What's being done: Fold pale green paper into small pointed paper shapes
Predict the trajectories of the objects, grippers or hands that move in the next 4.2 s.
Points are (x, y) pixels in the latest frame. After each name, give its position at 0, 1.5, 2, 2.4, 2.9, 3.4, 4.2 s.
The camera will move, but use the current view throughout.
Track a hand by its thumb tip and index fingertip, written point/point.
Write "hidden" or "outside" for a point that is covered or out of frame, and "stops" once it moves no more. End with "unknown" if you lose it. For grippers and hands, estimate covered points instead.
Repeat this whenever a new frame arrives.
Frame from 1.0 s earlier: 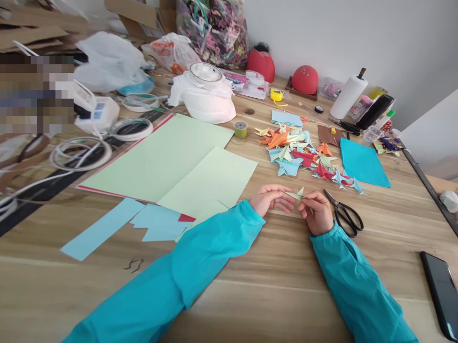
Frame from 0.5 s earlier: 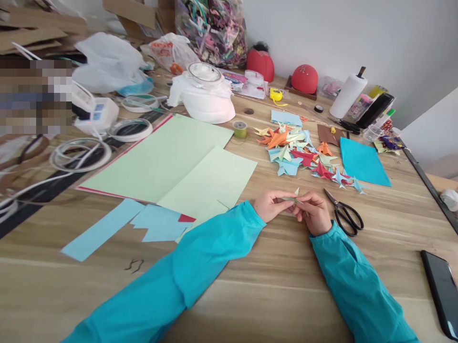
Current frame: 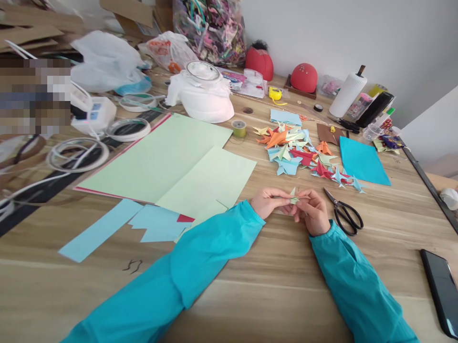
left hand: (296, 202)/(296, 202) (296, 203)/(294, 187) (296, 201)/(291, 185) (296, 201)/(292, 186) (296, 198)/(291, 187) (295, 201)/(291, 187) (297, 202)/(293, 192)
right hand: (297, 202)/(298, 199) (295, 202)/(300, 197) (293, 200)/(294, 204) (295, 200)/(296, 207) (295, 198)/(292, 206) stops

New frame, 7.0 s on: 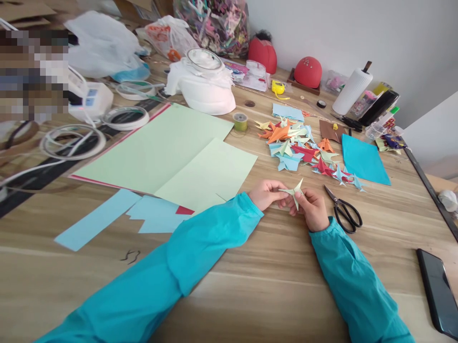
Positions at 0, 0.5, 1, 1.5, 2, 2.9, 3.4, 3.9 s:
left hand: (294, 196)/(290, 196) (295, 197)/(291, 196) (293, 191)/(290, 197) (291, 188)/(288, 192) (293, 186)/(290, 196) (296, 190)/(291, 200) (294, 186)/(291, 194) (297, 192)/(291, 197)

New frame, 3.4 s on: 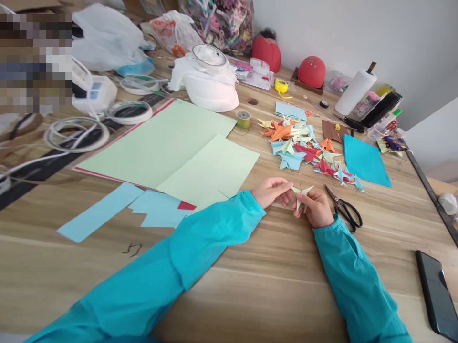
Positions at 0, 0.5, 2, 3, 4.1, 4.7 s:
left hand: (296, 184)/(292, 192) (299, 191)/(292, 196) (298, 194)/(293, 197) (300, 194)/(291, 197) (296, 192)/(292, 190) (295, 190)/(291, 189)

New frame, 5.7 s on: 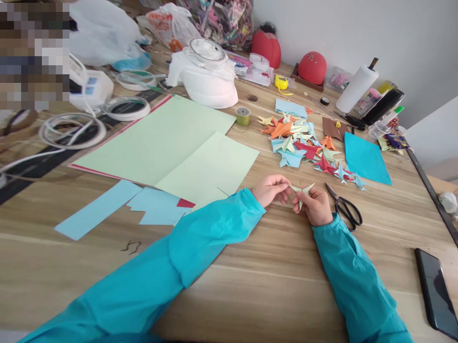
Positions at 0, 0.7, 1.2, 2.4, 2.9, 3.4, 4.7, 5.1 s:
left hand: (292, 185)/(290, 187) (295, 185)/(291, 193) (301, 191)/(295, 194) (300, 195)/(293, 195) (297, 192)/(293, 196) (296, 189)/(290, 193) (298, 193)/(291, 196) (296, 185)/(291, 194)

